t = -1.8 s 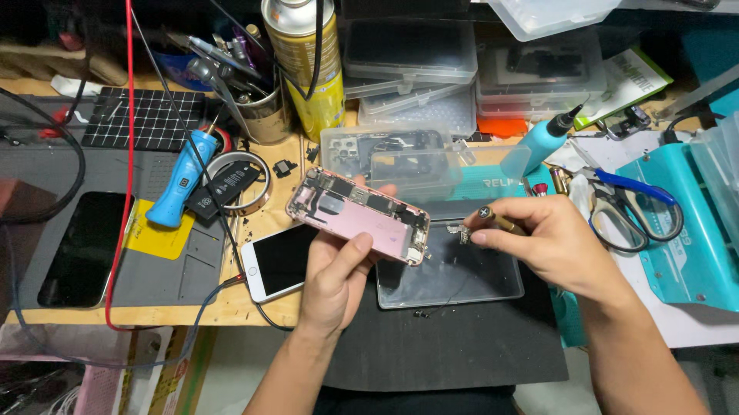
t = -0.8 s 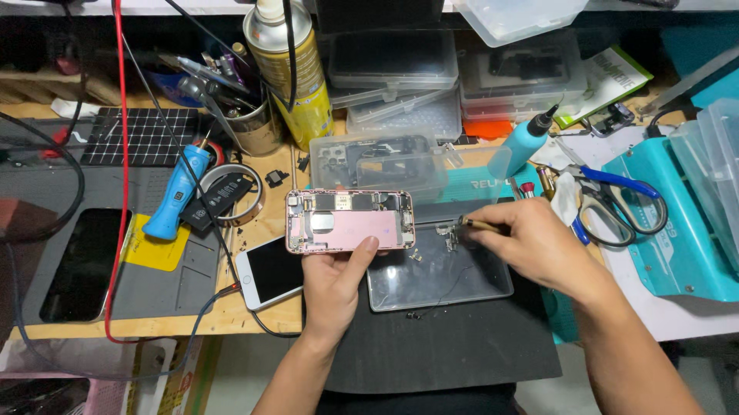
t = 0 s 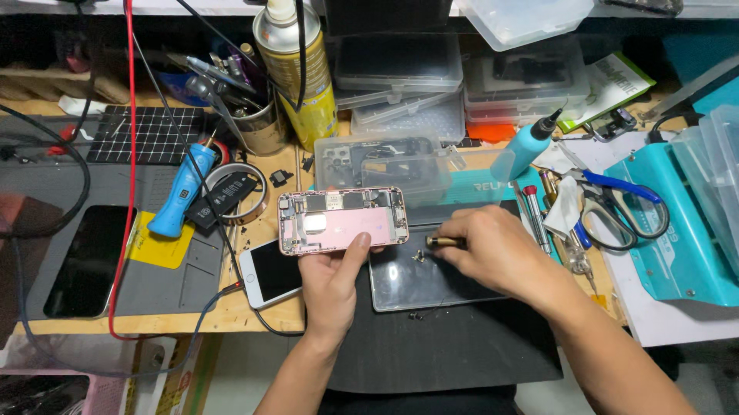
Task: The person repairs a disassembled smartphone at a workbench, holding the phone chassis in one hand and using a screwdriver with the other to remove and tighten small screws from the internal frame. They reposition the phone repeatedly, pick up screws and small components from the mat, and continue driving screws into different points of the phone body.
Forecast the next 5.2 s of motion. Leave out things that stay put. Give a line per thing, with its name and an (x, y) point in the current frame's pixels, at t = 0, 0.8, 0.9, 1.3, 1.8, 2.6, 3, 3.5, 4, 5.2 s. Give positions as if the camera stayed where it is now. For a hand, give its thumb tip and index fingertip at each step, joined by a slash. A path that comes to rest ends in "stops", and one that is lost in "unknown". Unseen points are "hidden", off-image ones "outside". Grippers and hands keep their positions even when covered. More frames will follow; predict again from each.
pink phone chassis: (343, 220) (333, 218) (339, 219) (386, 233) (423, 253) (425, 253) (425, 253) (424, 251) (427, 251) (430, 276)
brass precision screwdriver: (446, 242) (425, 254) (432, 248) (505, 216) (464, 229) (437, 241) (435, 239) (436, 231) (431, 227) (419, 233)
left hand: (365, 237)/(352, 204) (342, 231)/(335, 201) (345, 232)/(337, 199) (385, 249)/(389, 228) (419, 269)/(410, 220) (408, 250)/(404, 212) (406, 248)/(403, 211) (417, 255)/(407, 203) (421, 258)/(413, 204) (391, 239)/(417, 229)
right hand: (440, 254)/(436, 241) (428, 264)/(433, 251) (434, 257)/(434, 243) (482, 224)/(476, 211) (442, 241)/(439, 228) (429, 250)/(415, 231) (425, 250)/(422, 234) (419, 239)/(411, 213) (411, 238)/(409, 224) (408, 238)/(405, 228)

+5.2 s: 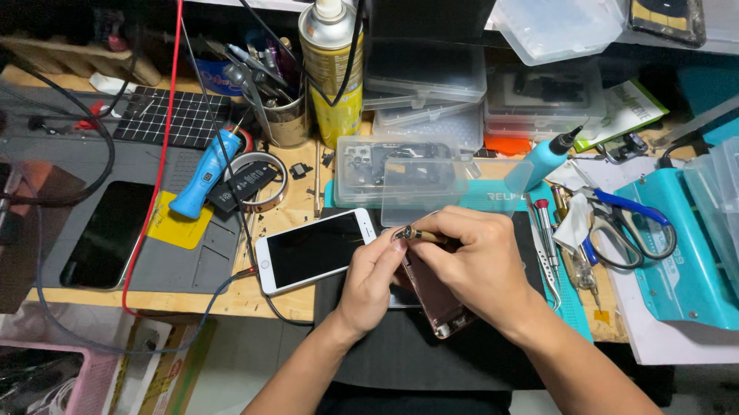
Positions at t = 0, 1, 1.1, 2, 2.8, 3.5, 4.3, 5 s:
pink phone chassis: (433, 280) (404, 301) (404, 301) (411, 249) (437, 249) (392, 192) (382, 238) (391, 228)
brass precision screwdriver: (427, 236) (457, 223) (458, 222) (452, 228) (477, 216) (523, 206) (525, 225) (487, 243)
left hand: (398, 241)/(424, 233) (382, 233)/(411, 245) (381, 230)/(410, 244) (354, 210)/(385, 207) (375, 231)/(396, 243) (327, 202)/(347, 205) (328, 251)/(348, 250) (337, 246)/(349, 222)
right hand: (417, 241)/(414, 230) (434, 229)/(426, 228) (434, 227)/(428, 228) (430, 232)/(422, 236) (455, 228)/(448, 224) (541, 173)/(508, 195) (510, 236)/(508, 223) (477, 258)/(473, 246)

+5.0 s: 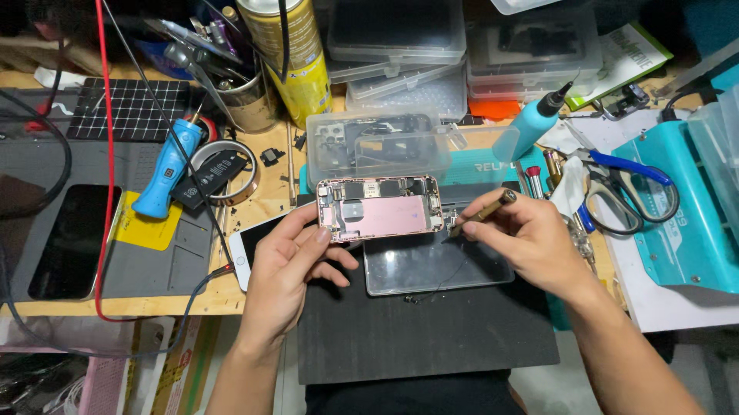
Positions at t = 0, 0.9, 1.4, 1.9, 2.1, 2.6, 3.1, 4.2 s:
pink phone chassis: (380, 207) (390, 222) (372, 202) (392, 221) (403, 225) (400, 231) (404, 238) (409, 245)
brass precision screwdriver: (482, 214) (539, 187) (476, 202) (497, 222) (488, 227) (517, 213) (499, 196) (488, 217)
left hand: (324, 232)/(336, 205) (338, 241)/(344, 209) (314, 229)/(321, 196) (339, 241)/(346, 206) (354, 242)/(358, 209) (354, 244)/(352, 210) (351, 242)/(338, 207) (410, 240)/(408, 236)
right hand: (472, 231)/(468, 219) (526, 197)/(521, 187) (470, 204)/(460, 211) (484, 232)/(483, 234) (476, 240)/(474, 236) (506, 221)/(500, 219) (491, 201)/(482, 189) (483, 228)/(484, 212)

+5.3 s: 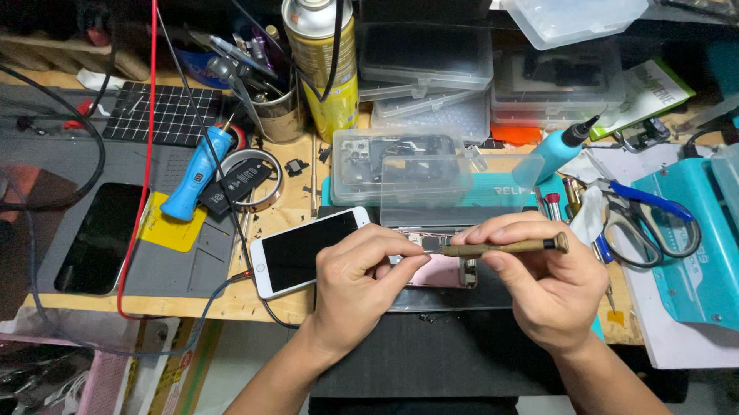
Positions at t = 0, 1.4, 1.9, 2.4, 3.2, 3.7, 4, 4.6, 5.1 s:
pink phone chassis: (423, 259) (423, 259) (427, 259) (424, 260) (439, 273) (439, 273) (434, 276) (436, 287) (440, 302)
brass precision screwdriver: (499, 248) (495, 245) (461, 251) (474, 247) (570, 180) (524, 195) (518, 212) (536, 222) (526, 245)
left hand: (420, 259)/(418, 251) (389, 264)/(382, 223) (370, 271)/(363, 231) (375, 268)/(367, 228) (374, 225)/(391, 216) (422, 201)/(442, 212) (420, 198)/(445, 209) (441, 232)/(461, 231) (449, 251)/(469, 242)
right hand: (492, 256)/(497, 239) (486, 254)/(487, 240) (456, 260)/(452, 246) (469, 253)/(466, 243) (585, 173)/(569, 174) (538, 191)/(527, 189) (521, 214)/(519, 201) (533, 224)/(535, 211) (508, 255)/(538, 224)

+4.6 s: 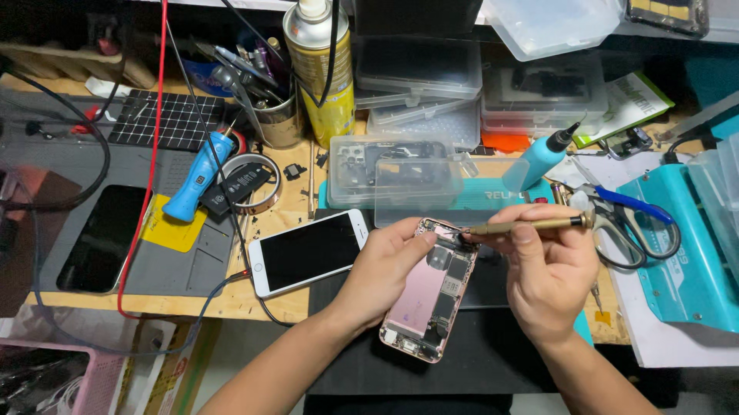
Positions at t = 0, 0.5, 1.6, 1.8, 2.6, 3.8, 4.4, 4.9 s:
pink phone chassis: (430, 290) (433, 305) (435, 308) (435, 307) (433, 307) (424, 302) (421, 296) (385, 254)
brass precision screwdriver: (525, 226) (516, 247) (509, 254) (509, 257) (493, 258) (460, 228) (454, 225) (537, 202)
left hand: (434, 236)/(454, 236) (442, 255)/(462, 247) (444, 256)/(462, 263) (442, 257)/(461, 260) (443, 254)/(462, 259) (426, 242)/(444, 250) (423, 242)/(438, 245) (356, 210)/(369, 195)
right hand: (523, 228)/(524, 216) (499, 258)/(526, 227) (493, 265)/(551, 228) (489, 268)/(540, 234) (475, 265)/(511, 240) (443, 235)/(460, 193) (454, 236)/(465, 178) (525, 203)/(547, 197)

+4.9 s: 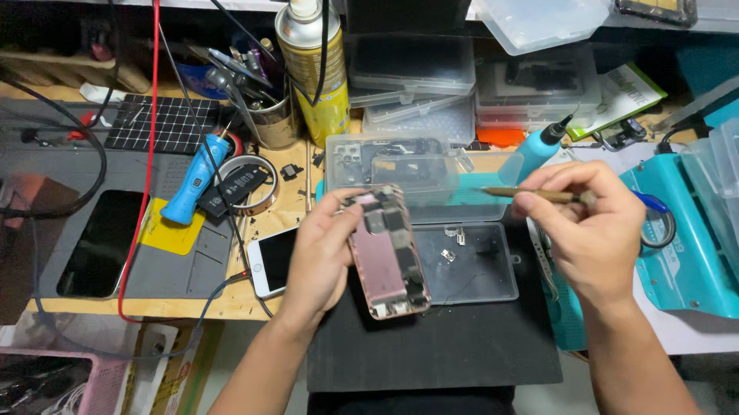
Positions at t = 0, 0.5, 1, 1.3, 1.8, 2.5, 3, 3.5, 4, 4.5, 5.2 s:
pink phone chassis: (385, 251) (322, 202) (317, 205) (315, 207) (316, 208) (389, 251) (393, 257) stops
brass precision screwdriver: (535, 195) (469, 256) (420, 269) (419, 278) (416, 271) (502, 249) (505, 242) (514, 254) (515, 258) (514, 259) (518, 243)
left hand: (355, 209)/(367, 193) (268, 197)/(276, 160) (266, 209)/(264, 165) (267, 213)/(262, 167) (268, 215)/(263, 169) (362, 259)/(354, 201) (396, 261)/(385, 220) (457, 264)/(454, 241) (452, 260)/(454, 249) stops
right hand: (522, 197)/(545, 190) (468, 264)/(483, 257) (424, 276)/(418, 264) (422, 284)/(415, 273) (416, 277)/(411, 266) (489, 257)/(477, 241) (500, 239)/(489, 241) (510, 253)/(498, 254) (510, 257)/(500, 258) (509, 258)/(499, 259) (495, 262)/(493, 243)

